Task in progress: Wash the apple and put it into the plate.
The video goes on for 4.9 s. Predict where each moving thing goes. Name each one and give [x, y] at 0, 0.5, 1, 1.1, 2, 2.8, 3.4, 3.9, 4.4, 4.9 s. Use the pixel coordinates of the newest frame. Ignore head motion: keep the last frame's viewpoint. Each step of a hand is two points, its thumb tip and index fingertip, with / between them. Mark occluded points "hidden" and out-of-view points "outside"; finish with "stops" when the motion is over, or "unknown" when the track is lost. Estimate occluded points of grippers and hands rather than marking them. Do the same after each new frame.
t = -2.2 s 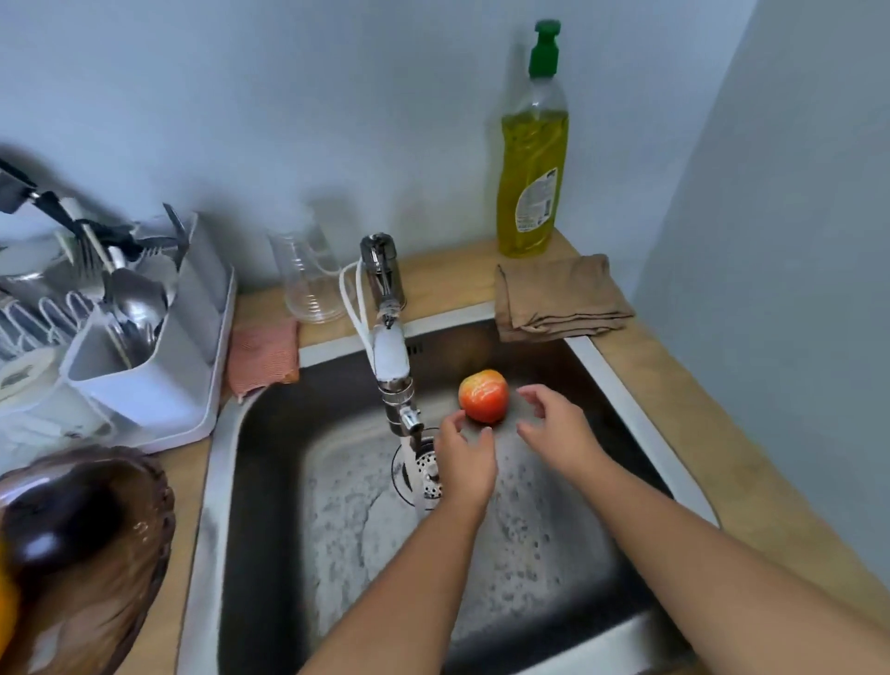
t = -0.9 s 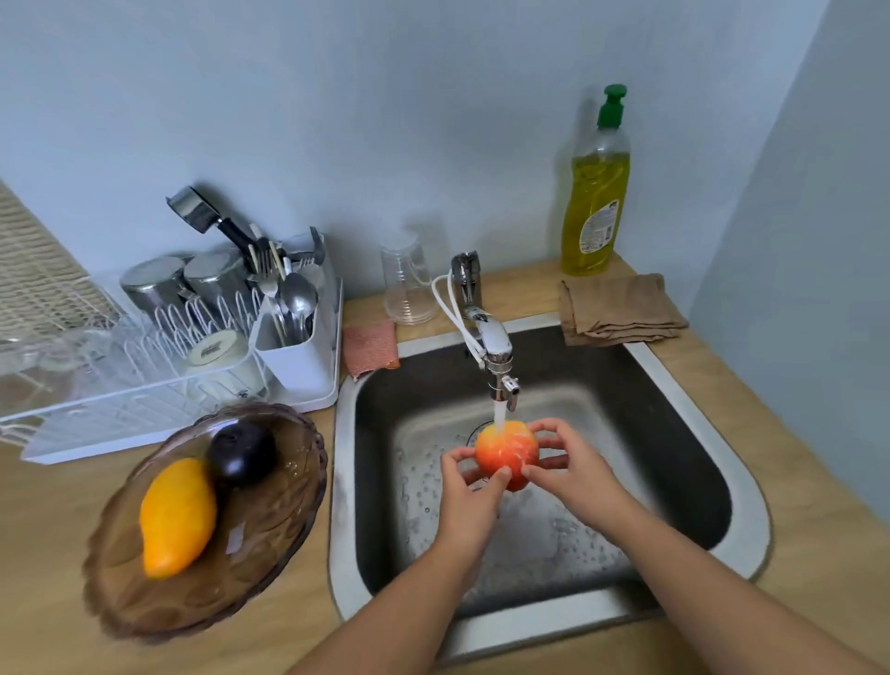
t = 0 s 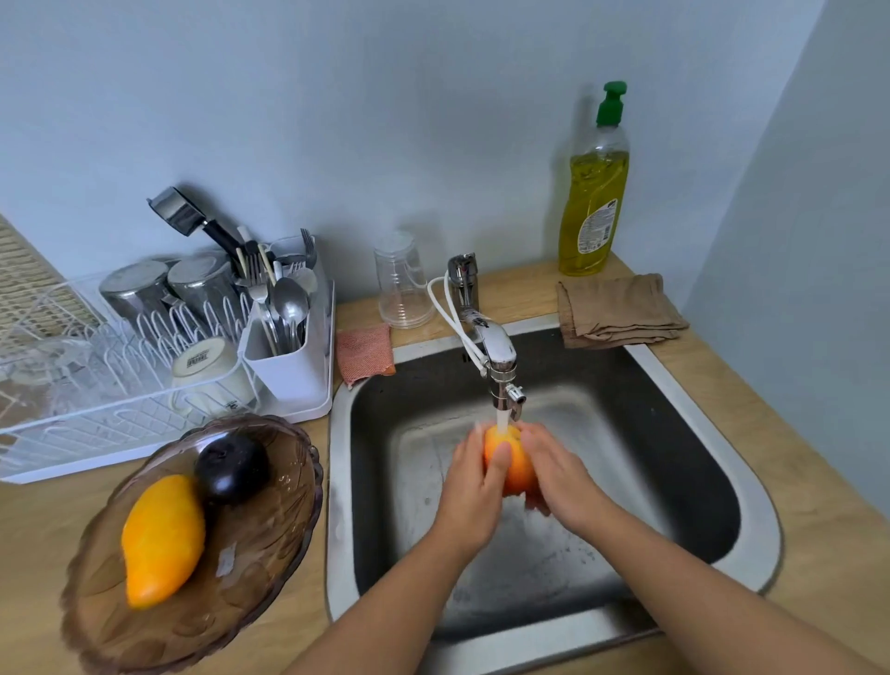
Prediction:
left hand: [511, 439]/[506, 425] [504, 425]/[506, 414] [488, 420]/[507, 420] [490, 420]/[504, 431] [491, 428]/[495, 421] [504, 435]/[497, 423] [513, 440]/[511, 419] [530, 499]/[508, 432] [521, 470]/[509, 421] [496, 414]/[514, 445]
right hand: [512, 434]/[501, 432] [528, 414]/[512, 437] [503, 413]/[500, 433] [502, 417]/[500, 437] [509, 416]/[500, 430] [512, 418]/[501, 444] [516, 429]/[503, 427] [518, 429]/[506, 439] [518, 426]/[499, 438] [528, 417]/[512, 432]

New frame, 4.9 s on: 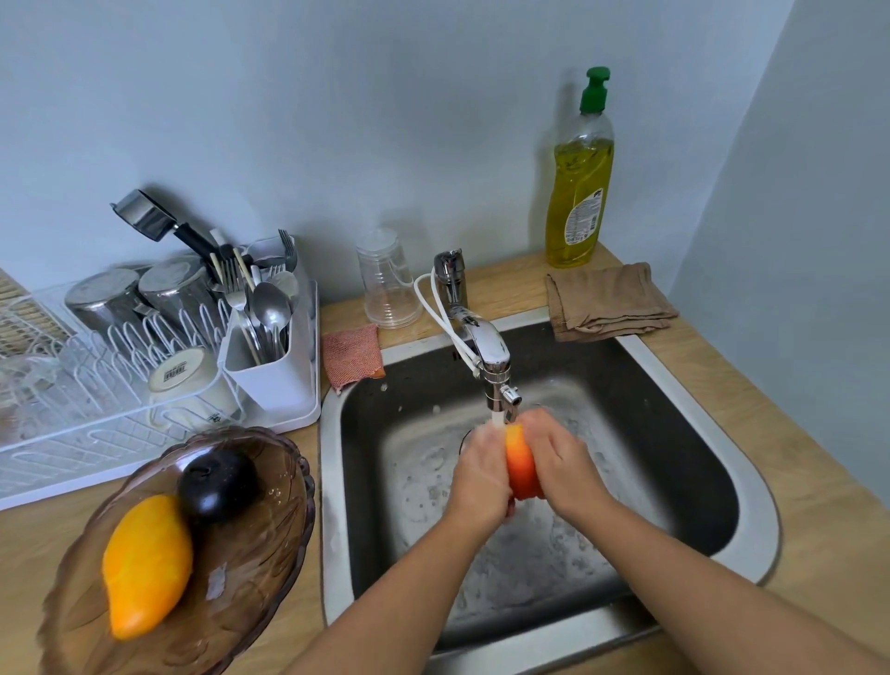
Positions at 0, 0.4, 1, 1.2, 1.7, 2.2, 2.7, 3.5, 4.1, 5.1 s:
red-yellow apple: [519, 461] [505, 455] [501, 465] [498, 465] [510, 476] [515, 464] [518, 464] [505, 471] [497, 456] [511, 472]
left hand: [491, 415]/[510, 444] [478, 425]/[510, 453] [501, 466]/[493, 439] [517, 489]/[488, 433] [532, 508]/[502, 444] [518, 445]/[508, 428] [531, 457]/[520, 424] [514, 490]/[493, 437] [509, 471]/[480, 429] [510, 453]/[509, 441]
right hand: [523, 417]/[508, 432] [511, 438]/[500, 422] [514, 431]/[497, 434] [510, 435]/[489, 432] [510, 433]/[501, 446] [531, 422]/[510, 424] [527, 419]/[504, 432] [518, 432]/[505, 444] [524, 433]/[511, 433] [528, 435]/[507, 445]

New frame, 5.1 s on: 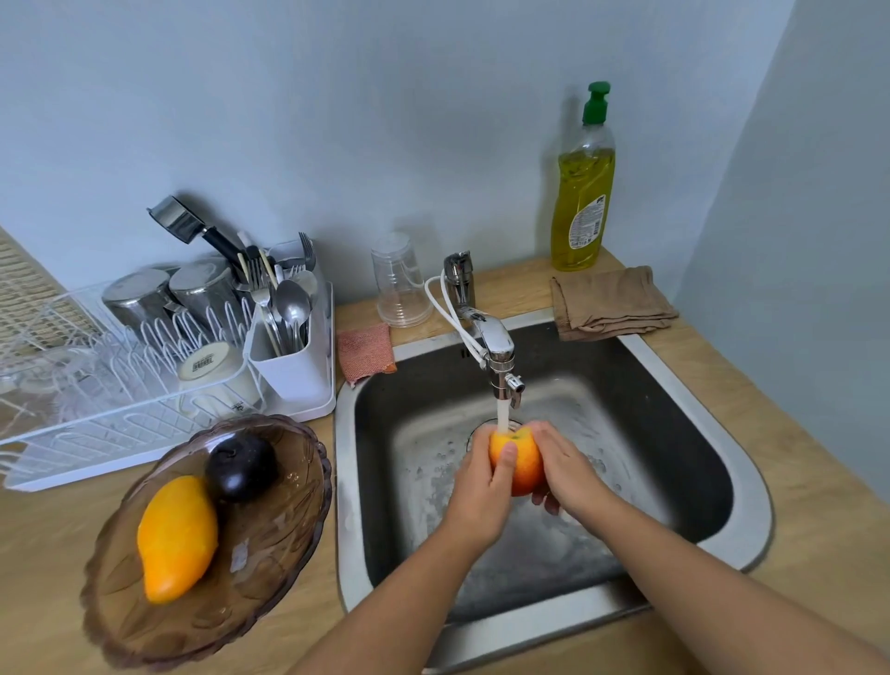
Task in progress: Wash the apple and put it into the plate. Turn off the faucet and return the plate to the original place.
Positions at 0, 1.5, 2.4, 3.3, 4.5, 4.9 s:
red-yellow apple: [516, 459] [436, 477] [244, 533] hidden [243, 531] [243, 531]
left hand: [515, 441]/[514, 430] [417, 461]/[412, 448] [216, 525]/[204, 502] [387, 336]/[387, 315] [484, 325]/[482, 303] [353, 378]/[350, 351]
right hand: [532, 424]/[512, 435] [459, 460]/[459, 450] [255, 522]/[268, 482] [411, 289]/[411, 262] [474, 284]/[460, 275] [386, 320]/[362, 322]

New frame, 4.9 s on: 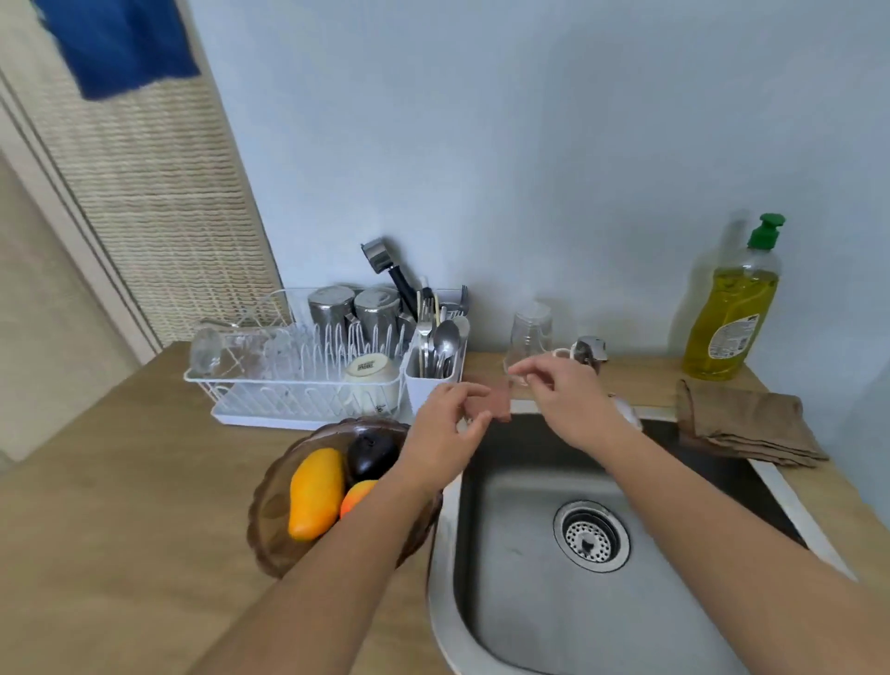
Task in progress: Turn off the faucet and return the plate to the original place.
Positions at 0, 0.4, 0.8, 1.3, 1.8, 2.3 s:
red-yellow apple: [360, 501] [360, 501] [366, 520] [301, 445] [328, 339] [334, 346]
brown glass plate: [343, 498] [353, 500] [350, 503] [290, 425] [318, 331] [325, 335]
yellow mango: [316, 493] [316, 493] [310, 496] [248, 415] [286, 324] [298, 328]
dark purple plum: [373, 455] [373, 455] [370, 457] [321, 382] [342, 304] [352, 310]
left hand: [490, 414]/[492, 391] [279, 509]/[256, 485] [274, 539]/[254, 501] [202, 449]/[188, 414] [252, 336]/[243, 314] [268, 341]/[263, 336]
right hand: [529, 374]/[507, 370] [409, 486]/[434, 436] [418, 515]/[421, 448] [361, 432]/[383, 371] [367, 337]/[392, 302] [368, 334]/[398, 309]

